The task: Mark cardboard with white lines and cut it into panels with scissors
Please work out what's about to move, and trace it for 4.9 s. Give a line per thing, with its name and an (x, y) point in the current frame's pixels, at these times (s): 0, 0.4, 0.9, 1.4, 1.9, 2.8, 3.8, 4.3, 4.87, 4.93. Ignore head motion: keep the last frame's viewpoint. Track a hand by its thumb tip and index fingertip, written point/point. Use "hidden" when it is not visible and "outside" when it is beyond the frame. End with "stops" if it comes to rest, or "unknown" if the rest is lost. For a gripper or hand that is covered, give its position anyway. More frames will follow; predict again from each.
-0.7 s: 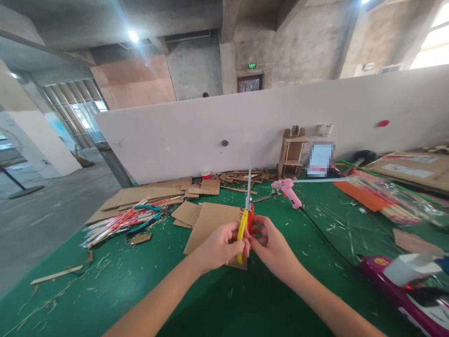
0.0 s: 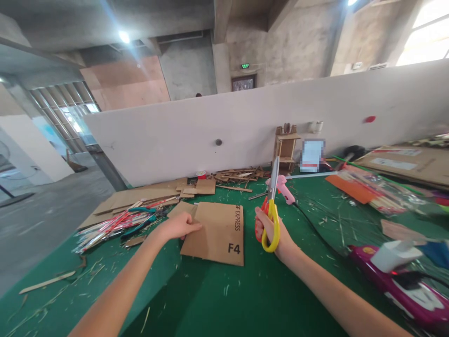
scissors with red and yellow handles: (272, 199) (268, 201) (267, 204) (273, 202) (261, 204) (259, 205) (259, 205) (263, 205) (261, 200) (263, 198)
large square cardboard panel printed F4: (215, 232) (220, 213) (224, 224) (229, 211) (239, 280) (242, 272) (234, 262) (213, 210) (204, 205) (203, 205)
left hand: (202, 224)/(188, 229) (197, 198)/(197, 205) (185, 195)/(186, 204) (205, 206)/(207, 194) (202, 316)/(228, 310) (206, 213)/(190, 197) (200, 200)/(205, 202) (193, 213)/(196, 199) (186, 212)/(188, 197) (184, 210)/(186, 197)
right hand: (254, 206)/(261, 221) (249, 213)/(251, 219) (247, 219)/(245, 215) (254, 212)/(257, 217) (269, 219)/(275, 218) (240, 254)/(236, 234) (252, 217)/(254, 219) (271, 216)/(275, 215) (271, 221)/(275, 220) (269, 220)/(272, 221)

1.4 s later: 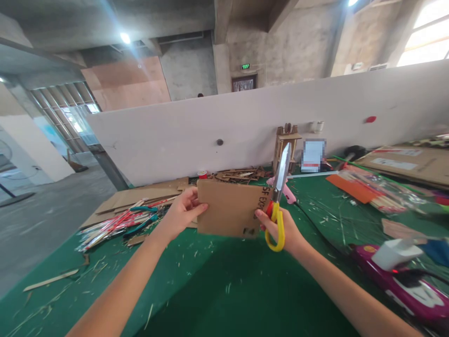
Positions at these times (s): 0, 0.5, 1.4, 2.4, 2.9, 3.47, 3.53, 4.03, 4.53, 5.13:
scissors with red and yellow handles: (275, 201) (262, 204) (260, 204) (260, 204) (264, 204) (263, 199) (264, 198) (258, 211) stops
large square cardboard panel printed F4: (231, 210) (241, 278) (244, 270) (236, 260) (215, 209) (206, 204) (205, 204) (195, 200) (191, 201) (190, 203)
left hand: (207, 205)/(209, 194) (205, 313)/(231, 307) (207, 212)/(191, 197) (202, 199)/(207, 201) (195, 212)/(198, 198) (188, 211)/(190, 197) (186, 209)/(187, 196) (178, 203)/(181, 188) (173, 205)/(176, 190) (172, 205)/(176, 190)
right hand: (255, 211)/(259, 216) (271, 218)/(276, 217) (242, 253)/(238, 233) (254, 216)/(256, 218) (272, 215)/(276, 214) (272, 221)/(276, 220) (271, 219)/(273, 221) (261, 230)/(266, 229) stops

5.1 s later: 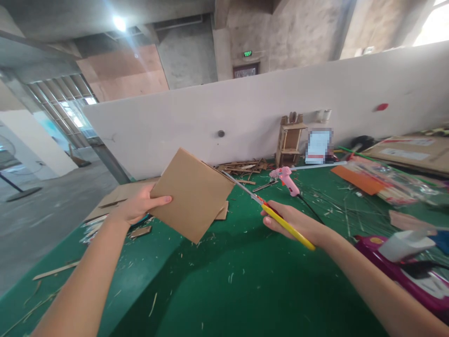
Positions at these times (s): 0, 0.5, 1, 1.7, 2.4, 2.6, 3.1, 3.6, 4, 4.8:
large square cardboard panel printed F4: (192, 195) (190, 195) (190, 196) (191, 198) (195, 201) (196, 202) (200, 204) (201, 208) (205, 206) (210, 214)
left hand: (173, 197)/(177, 182) (172, 196)/(175, 181) (173, 198)/(177, 183) (173, 200)/(177, 186) (176, 204)/(180, 190) (177, 205)/(181, 191) (180, 208)/(185, 190) (181, 210)/(187, 193) (183, 210)/(188, 191) (193, 213)/(198, 196)
right hand: (262, 222)/(265, 220) (261, 222)/(267, 221) (260, 224)/(268, 222) (260, 224)/(268, 224) (261, 222)/(274, 225) (260, 221)/(273, 225) (261, 222)/(273, 224) (262, 224)/(276, 225) (261, 220)/(275, 224) (255, 208)/(270, 222)

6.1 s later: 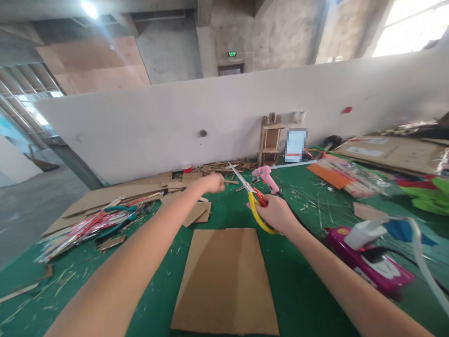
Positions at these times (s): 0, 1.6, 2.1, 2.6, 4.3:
scissors with red and yellow handles: (250, 191) (247, 201) stops
large square cardboard panel printed F4: (225, 276) (225, 276) (225, 276) (226, 261) (228, 260)
small rectangular cardboard panel: (192, 212) (179, 208) (168, 202) (188, 195) (190, 197)
left hand: (224, 190)/(222, 187) (186, 212)/(173, 211) (166, 213)/(164, 210) (190, 212)/(186, 196) (194, 219)/(194, 204)

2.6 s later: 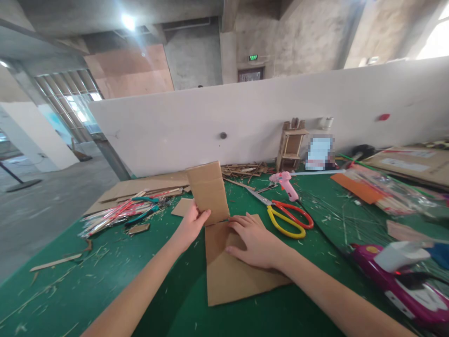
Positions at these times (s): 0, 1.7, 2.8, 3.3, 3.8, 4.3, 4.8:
white marker pen: hidden hidden (244, 204) (248, 212) (244, 215) (244, 215) (251, 212)
left hand: (210, 208)/(206, 193) (213, 216)/(213, 202) (213, 216)/(212, 202) stops

